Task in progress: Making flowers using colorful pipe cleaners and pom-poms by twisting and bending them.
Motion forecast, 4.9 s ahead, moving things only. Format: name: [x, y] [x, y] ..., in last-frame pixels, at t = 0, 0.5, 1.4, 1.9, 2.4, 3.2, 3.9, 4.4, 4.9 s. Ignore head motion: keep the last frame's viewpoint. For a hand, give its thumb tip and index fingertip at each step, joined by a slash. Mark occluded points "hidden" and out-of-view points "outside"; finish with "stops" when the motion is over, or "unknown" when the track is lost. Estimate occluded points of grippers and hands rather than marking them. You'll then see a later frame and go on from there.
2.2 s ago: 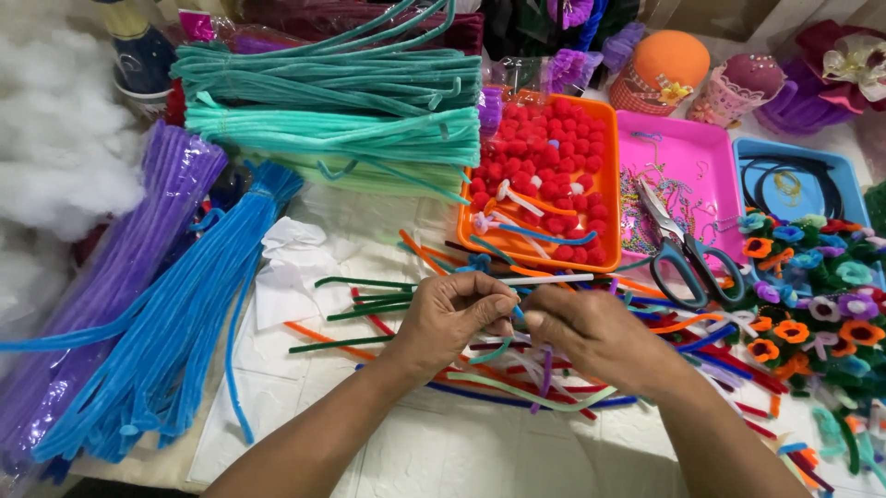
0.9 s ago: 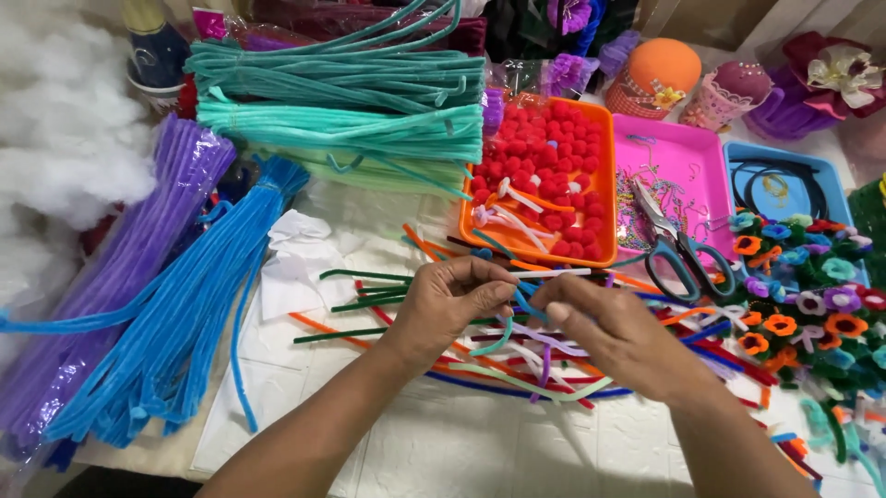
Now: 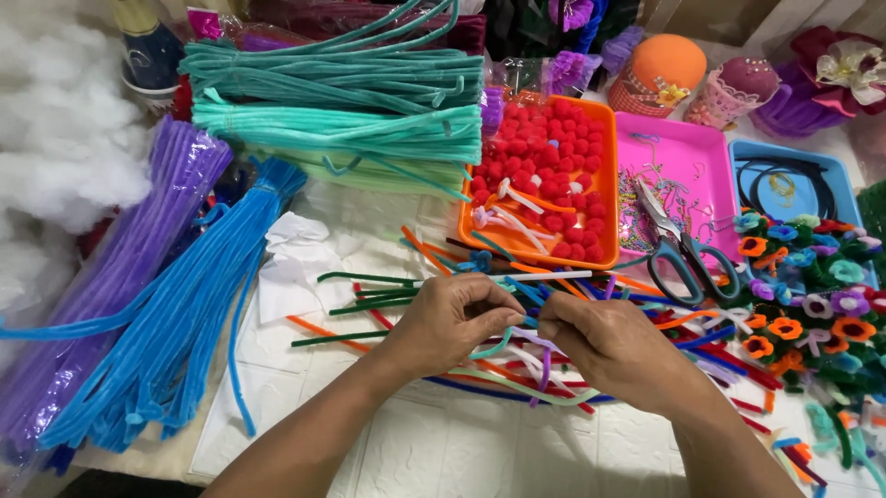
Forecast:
short light blue pipe cleaner: [530, 322] [518, 308] [516, 309] [527, 327] [512, 305] [522, 330] [526, 303] stops
left hand: [513, 320]/[516, 319] [512, 302]/[506, 304] [510, 303]/[514, 309] [518, 327]/[508, 330] [506, 295]/[511, 304] [513, 323]/[516, 327] [518, 319]/[524, 292] [509, 315]/[518, 294] [513, 313]/[521, 296]
right hand: [554, 334]/[554, 338] [527, 326]/[530, 325] [522, 330]/[525, 331] [540, 334]/[545, 336] [518, 328]/[523, 329] [542, 341]/[540, 343] [535, 326]/[537, 323] [529, 328]/[526, 327] [527, 326]/[531, 328]

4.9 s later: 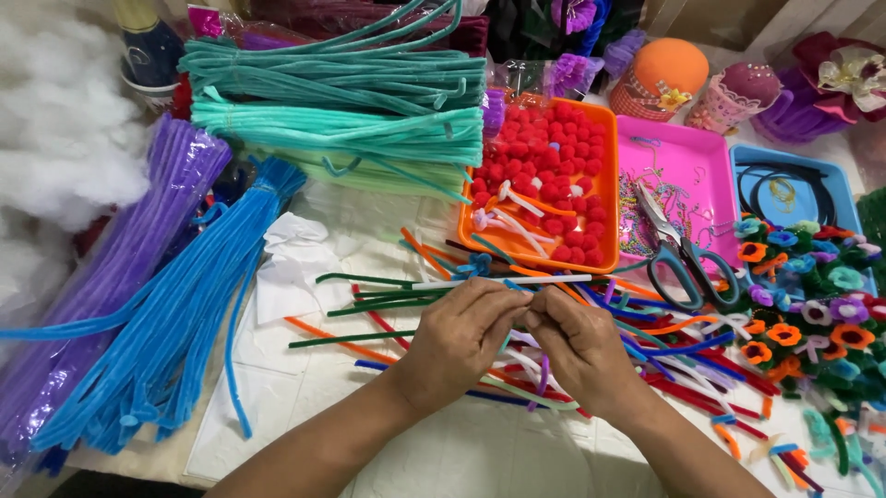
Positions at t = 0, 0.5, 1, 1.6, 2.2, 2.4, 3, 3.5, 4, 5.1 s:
mint green pipe cleaner flower: [504, 340] [500, 347] [506, 291] [510, 294] [525, 307] [523, 308] [523, 301] [524, 313] [515, 294] [517, 295]
short light blue pipe cleaner: [526, 299] [522, 319] [540, 280] [531, 280] [535, 300] [550, 290] [535, 296] [535, 295] [544, 302] [525, 299]
left hand: [516, 312]/[524, 295] [514, 315]/[518, 311] [497, 277]/[502, 265] [505, 290]/[507, 295] [518, 319]/[518, 310] [511, 311]/[511, 304] [513, 317]/[518, 296] [512, 325]/[520, 307] [504, 309]/[512, 288] [524, 321]/[522, 297]
right hand: [529, 326]/[533, 327] [535, 325]/[532, 325] [553, 291]/[545, 305] [541, 292]/[526, 295] [549, 318]/[544, 309] [563, 310]/[549, 298] [546, 311]/[545, 300] [543, 316]/[541, 303] [558, 315]/[547, 306] [552, 313]/[540, 306]

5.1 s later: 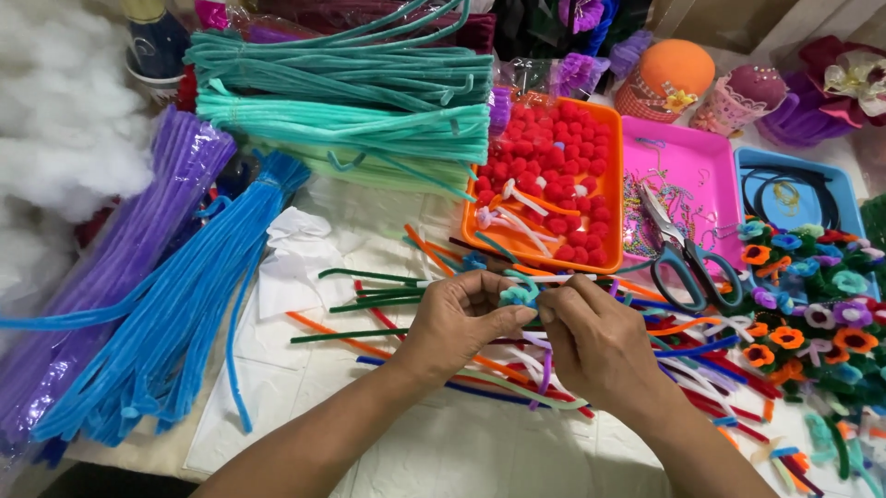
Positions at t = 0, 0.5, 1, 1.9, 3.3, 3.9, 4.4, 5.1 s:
mint green pipe cleaner flower: [518, 293] [513, 300] [524, 302] [534, 311] [578, 252] [564, 257] [595, 260] [571, 266]
short light blue pipe cleaner: [526, 297] hidden hidden hidden hidden hidden [593, 262] [571, 266]
left hand: [525, 319]/[523, 295] [522, 321]/[526, 308] [528, 318]/[537, 298] [531, 317]/[545, 302] [575, 261]/[581, 241] [562, 257]/[567, 245] [589, 291]/[597, 234] [580, 277]/[584, 263]
right hand: [553, 311]/[541, 304] [549, 318]/[546, 319] [544, 296]/[550, 317] [544, 317]/[529, 316] [603, 254]/[569, 270] [590, 263]/[573, 283] [617, 274]/[580, 247] [581, 275]/[554, 276]

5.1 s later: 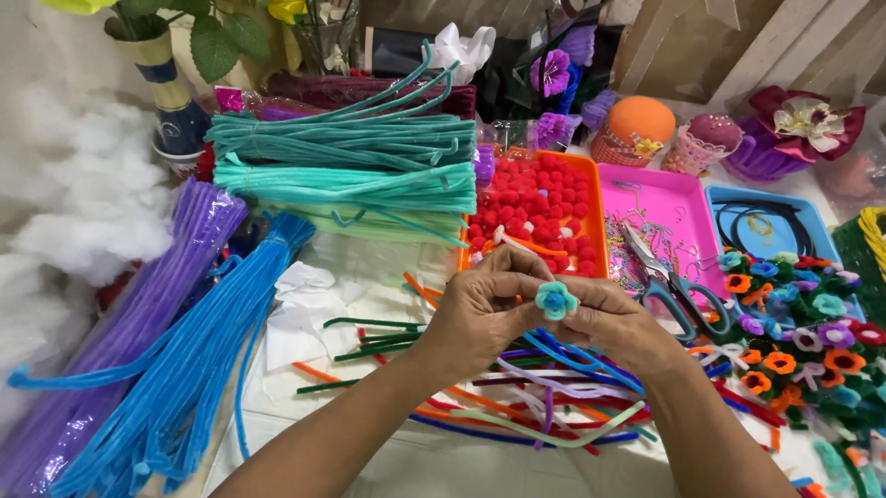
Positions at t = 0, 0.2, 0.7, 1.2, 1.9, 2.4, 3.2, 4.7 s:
mint green pipe cleaner flower: [555, 300] [547, 283] [546, 257] [527, 268] [516, 273] [507, 278] hidden [539, 286]
short light blue pipe cleaner: [555, 300] [545, 283] [562, 268] [544, 272] hidden hidden hidden [537, 271]
blue pipe cleaner flower: hidden hidden [479, 314] [495, 301] [518, 281] [545, 277] [540, 273] [508, 286]
left hand: [560, 309]/[564, 296] [554, 293]/[560, 296] [505, 286]/[492, 278] [479, 319]/[468, 309] [502, 295]/[506, 275] [528, 279]/[541, 257] [528, 271]/[529, 259] [498, 286]/[505, 275]
right hand: [567, 309]/[543, 311] [562, 312]/[540, 314] [581, 271]/[567, 286] [563, 277]/[565, 282] [551, 279]/[533, 281] [562, 283]/[550, 291] [554, 283]/[548, 287] [580, 323]/[573, 314]

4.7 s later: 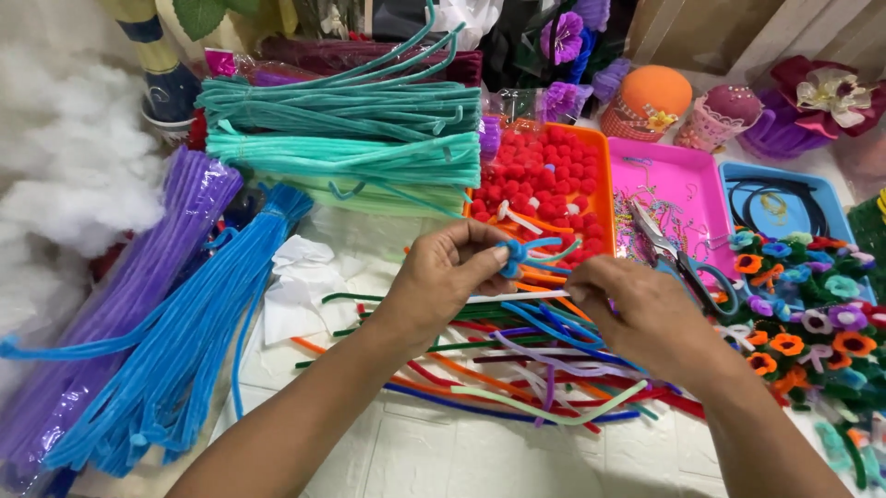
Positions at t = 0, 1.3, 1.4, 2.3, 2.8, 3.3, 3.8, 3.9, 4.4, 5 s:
mint green pipe cleaner flower: [543, 259] [519, 247] stops
short light blue pipe cleaner: [541, 243] [555, 262] stops
blue pipe cleaner flower: [511, 257] [537, 319] [545, 327] [533, 328] [546, 328] [557, 349] [536, 347] [532, 344] [518, 348] [520, 339]
short dark blue pipe cleaner: hidden [550, 298] [550, 301] [552, 312] [555, 315] [563, 323] [565, 335] [556, 334] [549, 330] [546, 331]
left hand: [501, 258]/[508, 247] [531, 300]/[542, 286] [538, 307]/[548, 294] [540, 313]/[534, 324] [543, 310]/[536, 314] [556, 338]/[566, 321] [555, 332]/[557, 329] [549, 327]/[550, 325] [533, 338]/[544, 326] [536, 323]/[538, 319]
right hand: [584, 297]/[577, 288] [565, 303]/[580, 325] [565, 312]/[551, 315] [566, 333]/[562, 337] [564, 330]/[571, 345] [577, 332]/[565, 356] [572, 337]/[572, 363] [566, 337]/[566, 364] [568, 338]/[580, 362] [558, 335]/[562, 360]

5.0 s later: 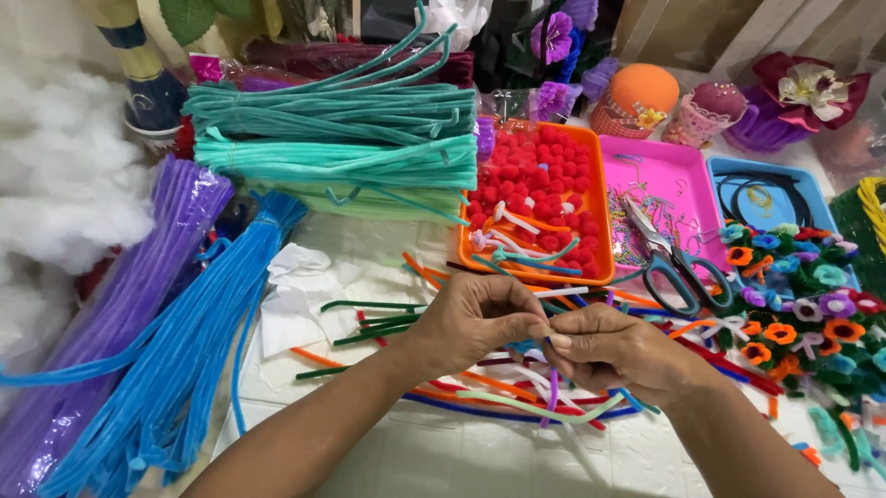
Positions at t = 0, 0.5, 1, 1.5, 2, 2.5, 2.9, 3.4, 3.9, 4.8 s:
blue pipe cleaner flower: [522, 346] [537, 358] [529, 332] [513, 351] [520, 327] [524, 328] [523, 309] [515, 310] [529, 317] [525, 318]
short dark blue pipe cleaner: [547, 336] [552, 323] [575, 317] [576, 327] [564, 305] [565, 313] [561, 284] [555, 297] stops
left hand: [538, 330]/[539, 325] [542, 346]/[539, 338] [543, 314]/[539, 319] [543, 326]/[549, 339] [536, 306]/[532, 306] [546, 305]/[545, 311] [546, 274]/[544, 279] [548, 283]/[539, 284] [548, 290]/[541, 298] [541, 287]/[537, 297]
right hand: [558, 340]/[563, 364] [569, 336]/[593, 366] [612, 326]/[609, 362] [610, 335]/[612, 359] [591, 319]/[586, 328] [602, 317]/[562, 302] [587, 302]/[560, 311] [576, 311]/[561, 328] [584, 307]/[552, 317] [574, 310]/[567, 331]

